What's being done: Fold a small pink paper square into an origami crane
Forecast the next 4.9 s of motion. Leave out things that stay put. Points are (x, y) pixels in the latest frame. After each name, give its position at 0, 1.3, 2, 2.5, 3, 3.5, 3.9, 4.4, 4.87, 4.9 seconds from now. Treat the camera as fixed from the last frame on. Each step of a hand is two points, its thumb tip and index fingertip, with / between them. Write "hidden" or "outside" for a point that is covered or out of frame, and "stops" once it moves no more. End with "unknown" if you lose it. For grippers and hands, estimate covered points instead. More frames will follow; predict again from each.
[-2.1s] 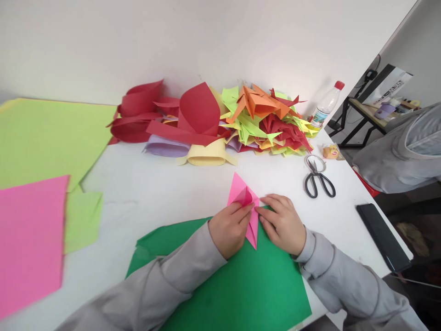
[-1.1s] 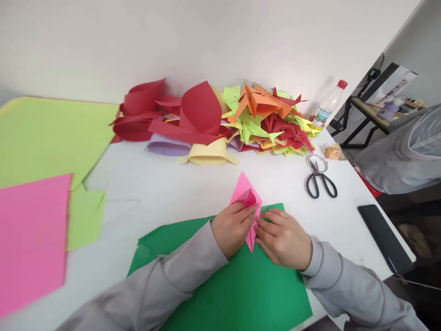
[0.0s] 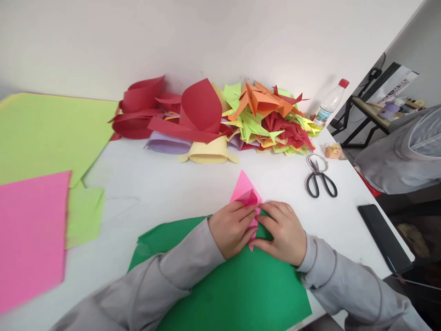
right hand: (246, 243)/(254, 220) (253, 209)/(251, 199) (256, 205)/(255, 202) (257, 199)/(257, 204) (254, 201)/(253, 204) (252, 202)/(250, 206) (252, 203)/(249, 206) stops

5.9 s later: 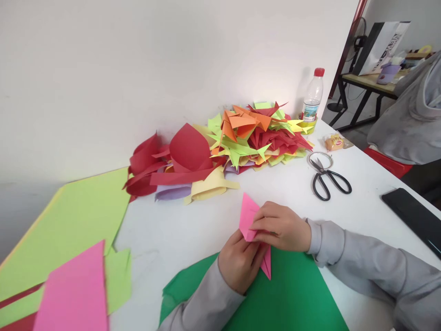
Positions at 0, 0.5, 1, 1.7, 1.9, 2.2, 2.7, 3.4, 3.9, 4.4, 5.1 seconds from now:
pink folded origami paper: (254, 232) (254, 232) (256, 237) (257, 240) (257, 241) (255, 241) (253, 234) stops
left hand: (262, 241)/(263, 246) (263, 241)/(265, 245) (247, 250)/(249, 266) (248, 244)/(257, 247) (248, 243)/(259, 242) (250, 266)/(256, 270) (259, 248)/(266, 244) (263, 248)/(266, 253) (263, 249)/(265, 254) (264, 250)/(268, 251) (264, 250)/(265, 256)
right hand: (251, 235)/(249, 234) (249, 234)/(248, 237) (251, 234)/(251, 237) (246, 239)/(249, 237) (247, 239)/(250, 237) (247, 239)/(253, 236) (246, 238)/(252, 235) (248, 238)/(249, 245) stops

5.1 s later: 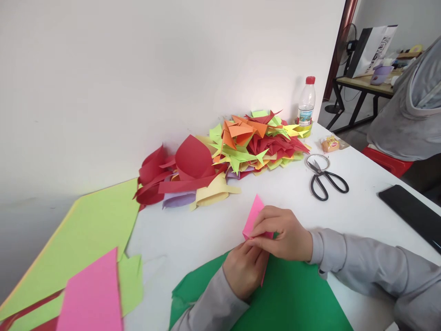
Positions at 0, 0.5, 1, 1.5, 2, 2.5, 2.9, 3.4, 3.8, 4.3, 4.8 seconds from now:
pink folded origami paper: (256, 234) (258, 234) (262, 245) (262, 252) (261, 254) (261, 259) (262, 258) (260, 259) (260, 260) (260, 249) (264, 245)
left hand: (265, 250)/(267, 256) (263, 252)/(270, 250) (247, 238)/(255, 239) (246, 234)/(250, 236) (242, 239)/(248, 243) (238, 239)/(245, 245) (244, 238)/(247, 239) (238, 232)/(246, 239) (238, 232)/(243, 247) (242, 224)/(241, 226) (265, 240)/(264, 225)
right hand: (247, 238)/(248, 243) (250, 243)/(250, 229) (250, 244)/(252, 240) (247, 250)/(261, 247) (248, 252)/(260, 251) (249, 256)/(259, 255) (248, 253)/(258, 254) (250, 253)/(257, 254) (249, 253)/(257, 253) (257, 227)/(252, 216) (268, 212)/(259, 212)

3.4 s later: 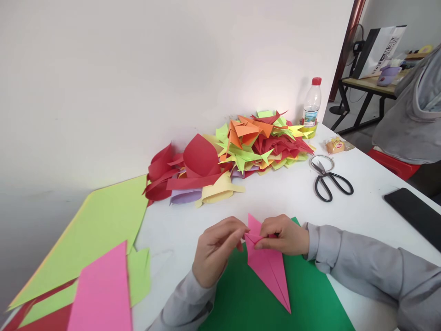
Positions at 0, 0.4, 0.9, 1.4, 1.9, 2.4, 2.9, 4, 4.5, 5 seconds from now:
pink folded origami paper: (265, 257) (264, 257) (264, 247) (268, 244) (265, 242) (267, 249) stops
left hand: (244, 230)/(251, 237) (243, 229)/(248, 245) (247, 223)/(245, 224) (268, 239)/(268, 224) (269, 240)/(252, 210) (260, 243)/(263, 222) (263, 242)/(256, 217) (272, 245)/(258, 214) stops
right hand: (254, 250)/(261, 252) (254, 250)/(261, 251) (260, 226)/(256, 215) (272, 211)/(263, 211) (276, 226)/(273, 224) (278, 238)/(280, 237) (276, 236)/(279, 236) (270, 243)/(260, 221) stops

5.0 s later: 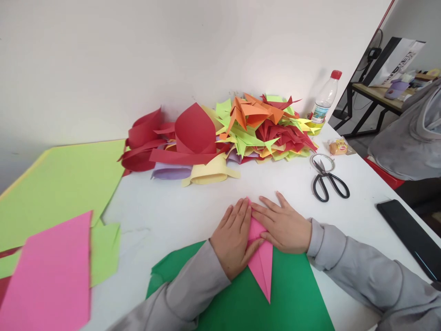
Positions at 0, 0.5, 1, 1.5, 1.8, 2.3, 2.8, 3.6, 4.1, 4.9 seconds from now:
left hand: (261, 238)/(254, 204) (262, 238)/(255, 206) (264, 236)/(255, 210) (263, 237)/(256, 212) (264, 237)/(257, 216) (265, 239)/(258, 222) (266, 238)/(256, 214) (266, 238)/(256, 213) (266, 239)/(257, 212) (256, 237)/(249, 205)
right hand: (258, 236)/(249, 213) (261, 232)/(250, 211) (249, 214)/(243, 200) (253, 211)/(247, 194) (247, 220)/(244, 205) (249, 227)/(244, 203) (252, 224)/(248, 197) (257, 246)/(258, 213) (269, 249)/(268, 227) (261, 247)/(257, 228)

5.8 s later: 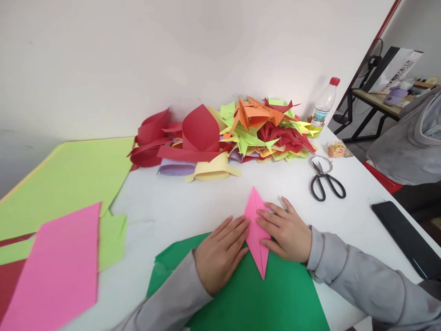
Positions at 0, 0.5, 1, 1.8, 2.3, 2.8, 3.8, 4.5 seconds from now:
left hand: (240, 242)/(253, 228) (240, 279)/(264, 261) (249, 296)/(271, 268) (244, 231)/(253, 213) (250, 209)/(255, 196) (257, 206)/(257, 193) (259, 213)/(255, 193) (248, 251)/(247, 221)
right hand: (260, 241)/(254, 221) (260, 239)/(254, 221) (258, 249)/(254, 221) stops

